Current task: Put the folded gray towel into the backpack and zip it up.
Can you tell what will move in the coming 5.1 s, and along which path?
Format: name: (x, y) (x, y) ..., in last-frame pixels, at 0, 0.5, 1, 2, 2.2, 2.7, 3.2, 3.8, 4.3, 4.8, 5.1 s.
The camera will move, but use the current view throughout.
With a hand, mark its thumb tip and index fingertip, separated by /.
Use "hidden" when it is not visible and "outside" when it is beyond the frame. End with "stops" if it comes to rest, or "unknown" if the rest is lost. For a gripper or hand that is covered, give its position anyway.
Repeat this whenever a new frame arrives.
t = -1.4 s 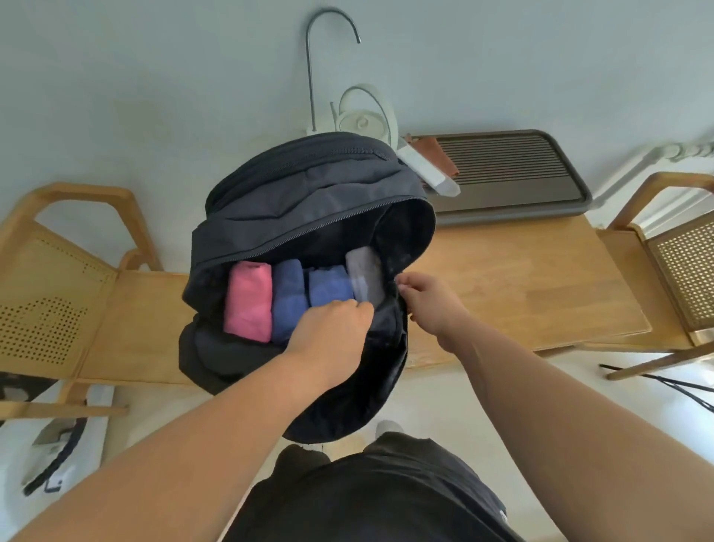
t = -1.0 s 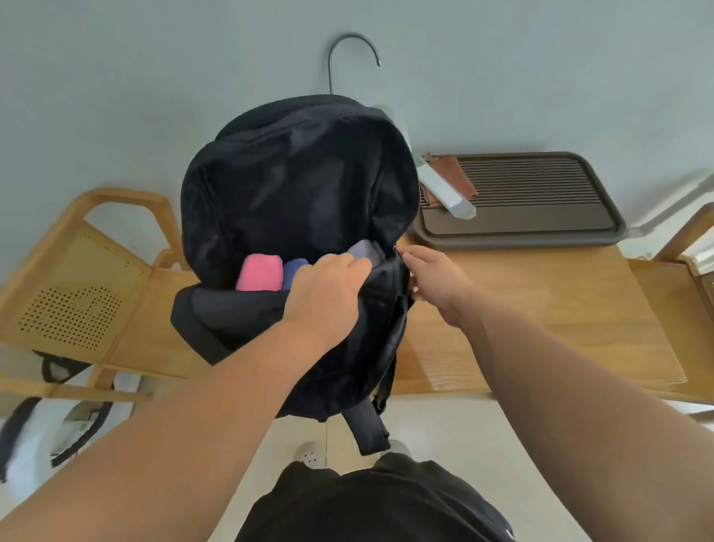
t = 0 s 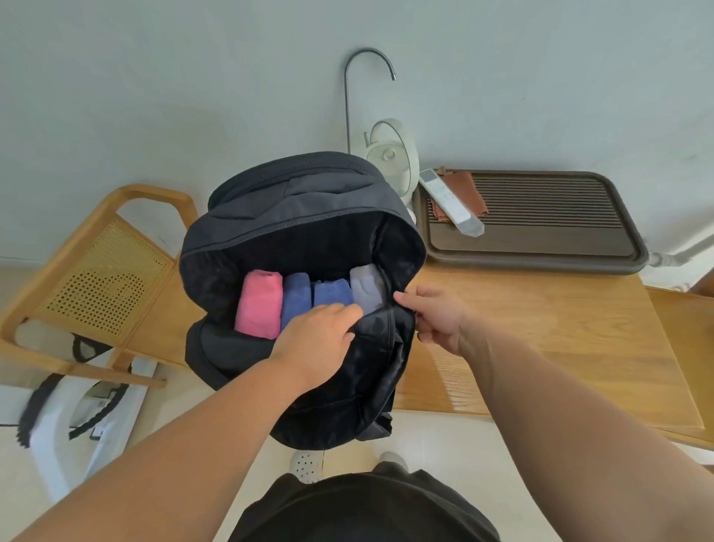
black backpack: (303, 288) (301, 291) (303, 295) (279, 301) (273, 302) (282, 298) (281, 301) (333, 309) (385, 306) (409, 325) (396, 311)
left hand: (354, 326)/(356, 322) (353, 333)/(356, 331) (342, 336)/(345, 331) (360, 299)/(352, 315) (351, 296)/(349, 314) (365, 282)/(362, 306) (356, 251)/(361, 274) (356, 164)/(356, 200) (443, 218)/(442, 250) (489, 222)/(488, 257) (458, 230)/(456, 261)
right hand: (394, 297)/(408, 306) (398, 305)/(394, 316) (402, 303)/(411, 314) (379, 306)/(371, 290) (360, 313)/(355, 292) (389, 293)/(387, 292) (372, 286)/(373, 275) (411, 188)/(427, 202) (477, 243)/(484, 253) (489, 252)/(480, 257) (484, 246)/(477, 254)

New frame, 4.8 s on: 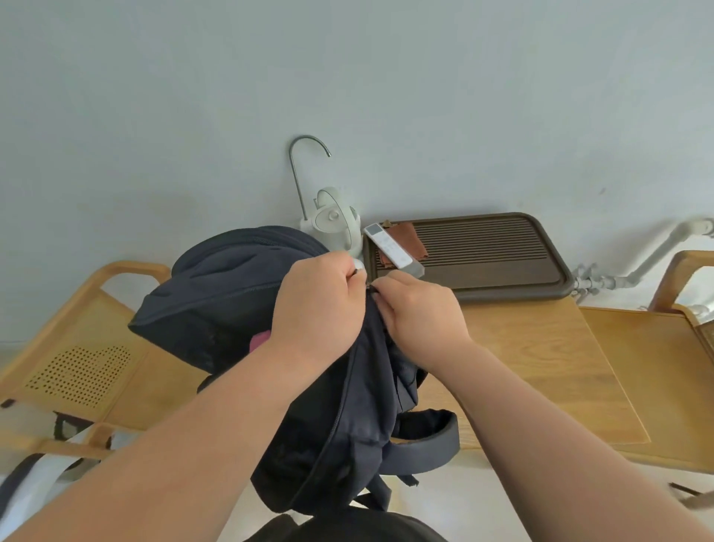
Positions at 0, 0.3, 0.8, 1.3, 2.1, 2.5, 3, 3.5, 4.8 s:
black backpack: (307, 358) (304, 348) (305, 348) (290, 357) (288, 346) (303, 363) (330, 353) (314, 349) (305, 326)
left hand: (360, 266)/(346, 294) (344, 275)/(345, 300) (379, 316)/(379, 331) (337, 278)/(319, 297) (220, 270)/(228, 296) (295, 272)/(298, 298) (275, 251)/(282, 281) (246, 276)/(252, 301) (223, 354)/(234, 360)
right hand: (377, 290)/(380, 295) (376, 285)/(381, 293) (390, 300)/(387, 303) (362, 296)/(360, 296) (362, 278)/(369, 287) (314, 311)/(315, 297) (364, 269)/(362, 249) (328, 277)/(342, 278) (236, 304)/(233, 313)

